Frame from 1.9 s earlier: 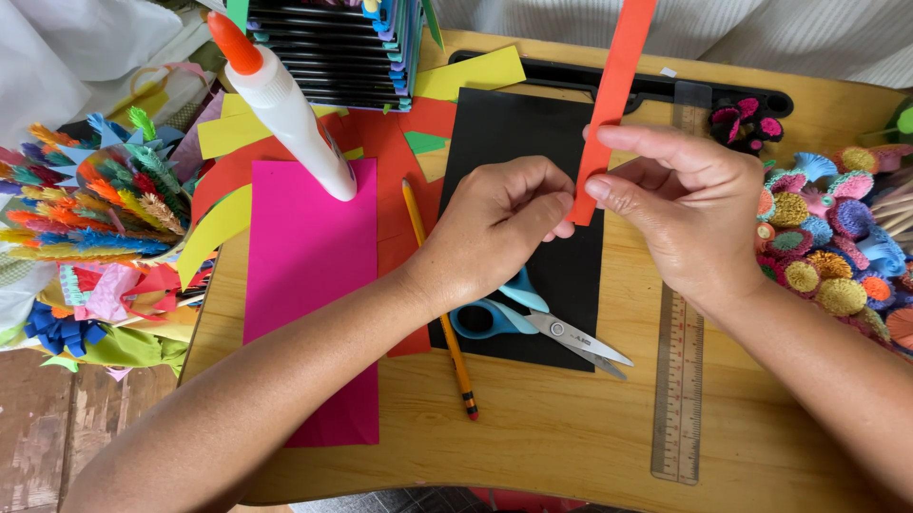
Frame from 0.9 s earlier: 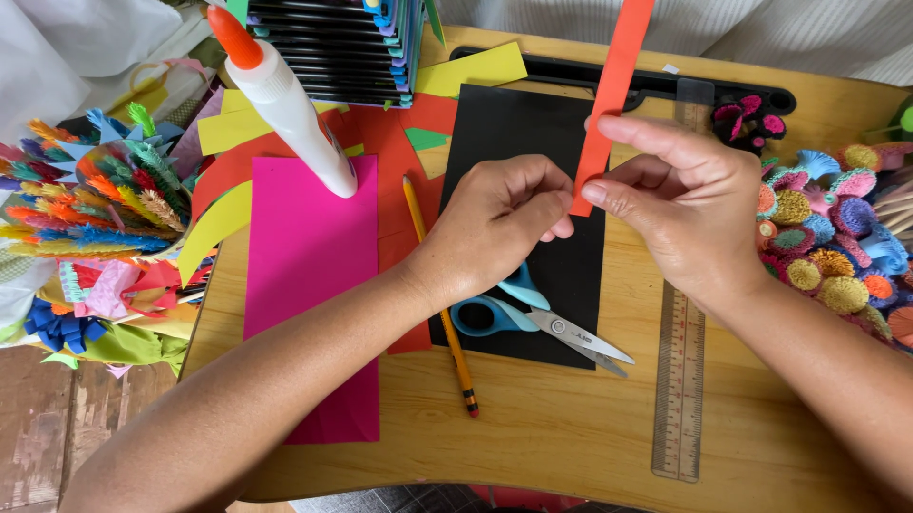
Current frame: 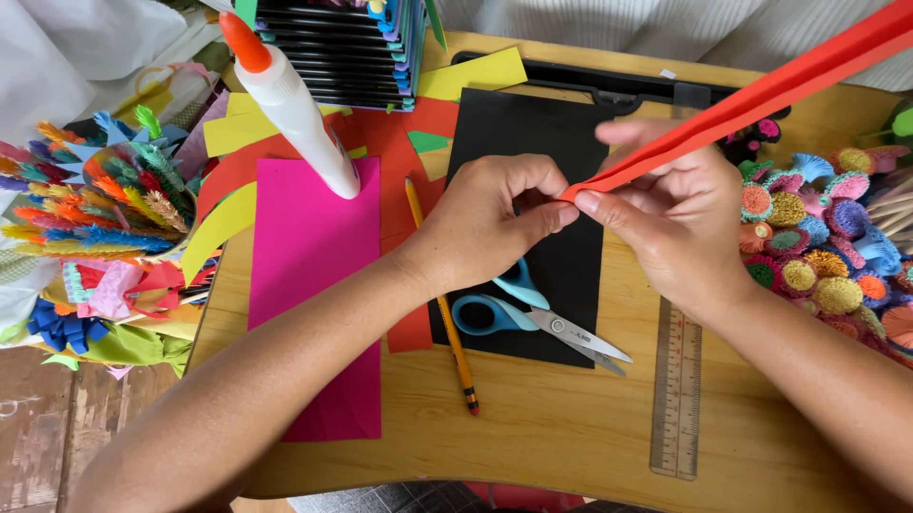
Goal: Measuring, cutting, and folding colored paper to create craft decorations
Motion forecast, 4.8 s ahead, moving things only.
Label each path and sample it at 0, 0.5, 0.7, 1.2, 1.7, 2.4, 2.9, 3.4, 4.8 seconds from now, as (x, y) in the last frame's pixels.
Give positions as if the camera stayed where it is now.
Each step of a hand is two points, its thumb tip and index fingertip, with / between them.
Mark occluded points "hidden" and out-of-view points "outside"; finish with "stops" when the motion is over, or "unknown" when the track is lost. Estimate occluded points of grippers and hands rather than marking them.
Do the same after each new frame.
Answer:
folded red paper strip: (742, 108) (634, 82) (548, 57) (434, 83) (424, 140) stops
blue-handled scissors: (536, 318) (536, 318) (536, 318) (536, 318) (536, 318) (554, 319) (448, 243) (324, 290) (246, 90)
pink paper sheet: (315, 274) (315, 274) (315, 274) (315, 274) (315, 274) (315, 274) (315, 274) (315, 274) (306, 290)
left hand: (574, 209)/(566, 219) (570, 196)/(563, 207) (515, 135)/(496, 162) (378, 197)/(390, 210) (455, 311)/(466, 313) (592, 330)/(582, 322) (432, 247)/(429, 244) (378, 314)/(320, 284) (333, 73)/(288, 58)
right hand: (577, 202)/(605, 134) (583, 194)/(599, 136) (561, 217)/(562, 175) (537, 251)/(532, 218) (545, 247)/(533, 225) (579, 249)/(553, 213) (584, 277)/(562, 229) (529, 408)/(498, 283) (346, 362)/(320, 339)

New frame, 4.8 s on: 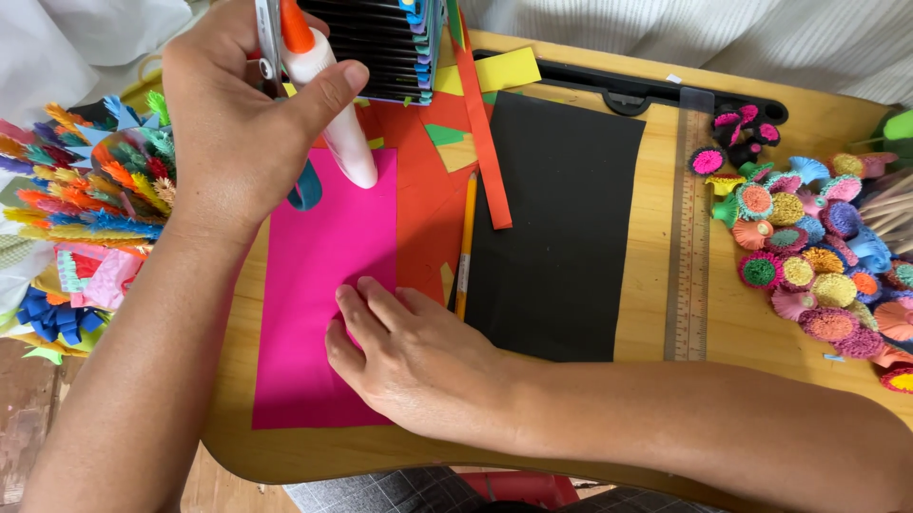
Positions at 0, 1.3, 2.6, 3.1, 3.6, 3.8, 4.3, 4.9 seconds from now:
blue-handled scissors: (274, 78) (267, 83) (272, 86) (247, 98) (432, 221) (474, 187) (476, 189) (411, 233)
pink paper sheet: (325, 278) (320, 291) (502, 283) (564, 295) (568, 273) stops
left hand: (360, 65)/(318, 49) (348, 66)/(322, 61) (352, 61)/(329, 63) (302, 26)/(275, 68) (459, 230)/(429, 195) (460, 210)/(454, 170) (457, 205)/(450, 200) (394, 256)/(392, 216)
right hand: (361, 351)/(336, 328) (360, 316)/(311, 291) (544, 360)/(529, 348) (631, 328)/(570, 306) (649, 313)/(579, 284) (654, 313)/(581, 279) (657, 308)/(579, 276) (662, 318)/(576, 277)

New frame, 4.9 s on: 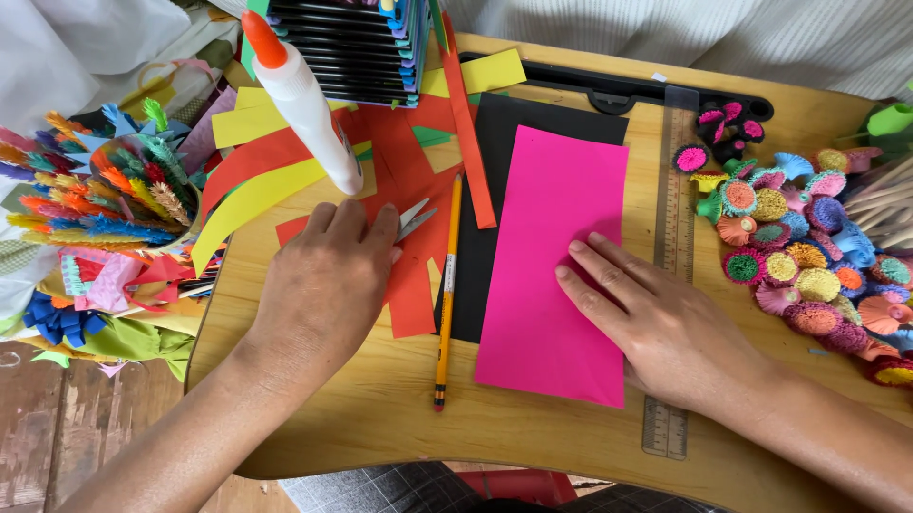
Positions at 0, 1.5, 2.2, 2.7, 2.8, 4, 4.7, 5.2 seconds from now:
blue-handled scissors: (399, 229) hidden (386, 247) stops
clear plastic ruler: (673, 264) (673, 264) (669, 258) (630, 244) (637, 237) (596, 272) (600, 266) (600, 264)
left hand: (387, 254)/(384, 214) (647, 113)/(638, 129) (701, 86)/(678, 99) (661, 74)/(666, 61) (643, 77)/(656, 49) (646, 101)/(643, 65) (578, 265)/(582, 183) (579, 264)/(584, 180)
right hand: (651, 312)/(565, 272) (596, 341)/(562, 268) (590, 346)/(562, 277) (601, 398)/(575, 377) (587, 417)/(570, 395) (607, 351)/(619, 252) (574, 341)/(606, 223) (605, 363)/(610, 230)

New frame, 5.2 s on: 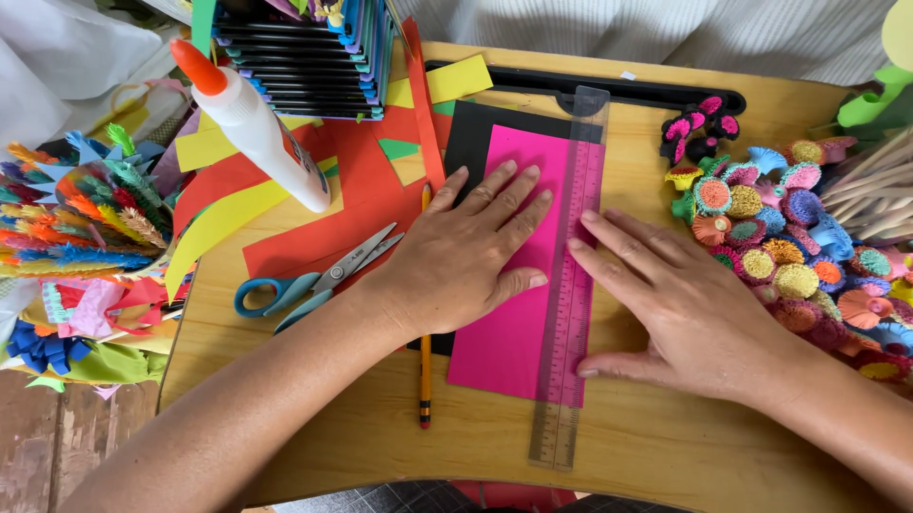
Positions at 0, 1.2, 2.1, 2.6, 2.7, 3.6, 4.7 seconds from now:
left hand: (548, 277)/(549, 190) (554, 280)/(550, 189) (553, 277)/(567, 196) (553, 278)/(562, 196) (552, 276)/(561, 194) (557, 288)/(561, 193) (560, 292)/(565, 194)
right hand: (579, 377)/(575, 242) (571, 375)/(566, 241) (571, 375)/(567, 241) (571, 374)/(567, 242) (570, 375)/(567, 241) (572, 350)/(569, 239) (575, 355)/(570, 243)

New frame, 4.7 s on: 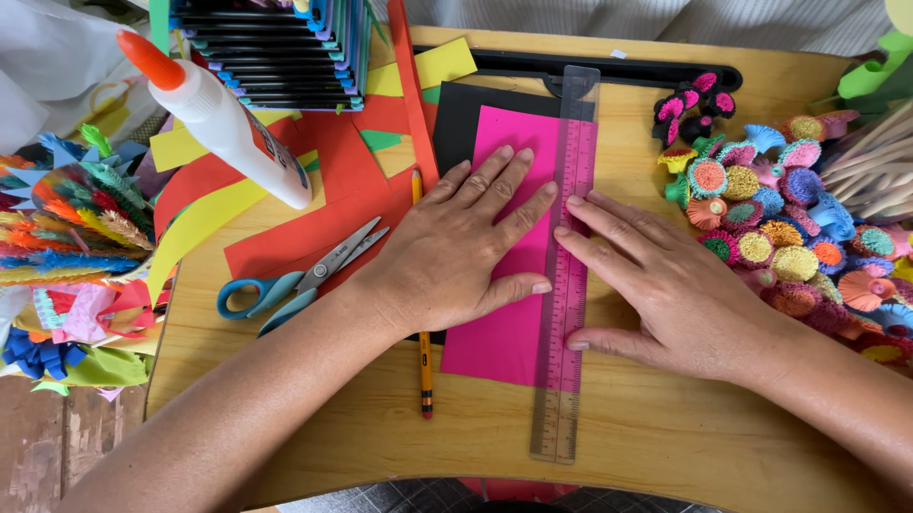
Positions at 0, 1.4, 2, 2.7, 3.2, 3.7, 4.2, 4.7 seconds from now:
yellow pencil: (425, 342) (425, 342) (425, 342) (425, 342) (446, 297) (527, 133) (537, 243) (541, 253)
left hand: (551, 283)/(554, 182) (556, 286)/(555, 184) (555, 286)/(555, 184) (410, 267)/(433, 269) (421, 258)/(439, 266) (543, 231)/(556, 208) (553, 334)/(552, 318) (551, 342)/(552, 328)

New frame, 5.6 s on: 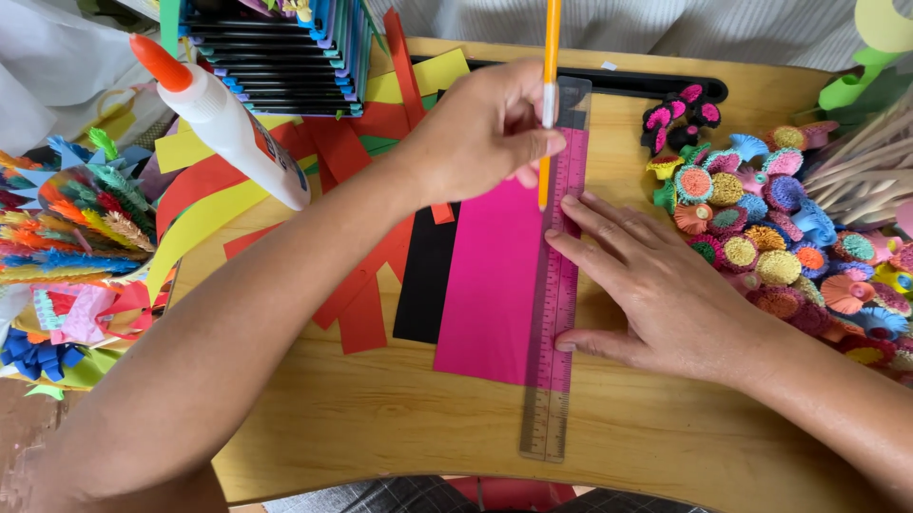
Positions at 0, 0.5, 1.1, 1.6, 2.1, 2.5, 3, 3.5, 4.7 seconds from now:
blue-handled scissors: (237, 288) (237, 288) (237, 288) (237, 288) (237, 288) (237, 288) (237, 288) (300, 279) (557, 250)
pink paper sheet: (508, 254) (508, 254) (508, 254) (508, 254) (524, 285) (518, 272) (511, 215) (554, 212) (684, 114)
clear plastic ruler: (558, 265) (558, 265) (558, 265) (558, 265) (582, 291) (580, 291) (599, 319) stops
yellow pencil: (551, 78) (567, 35) (560, 32) (487, 43) (458, 114) (438, 137) (391, 189) stops
left hand: (562, 144)/(551, 129) (579, 68)/(555, 64) (578, 56)/(550, 67) (463, 86)/(469, 84) (458, 171)/(458, 147) (505, 137)/(502, 141) (457, 55)/(453, 88) (270, 337)/(251, 329) (580, 337)/(541, 277)
right hand: (557, 348)/(550, 234) (558, 348)/(550, 238) (557, 345)/(551, 237) (562, 351)/(555, 242) (562, 361)/(550, 261) (563, 358)/(553, 259) (572, 330)/(548, 278) (586, 294)/(585, 225) (701, 208)/(781, 106)

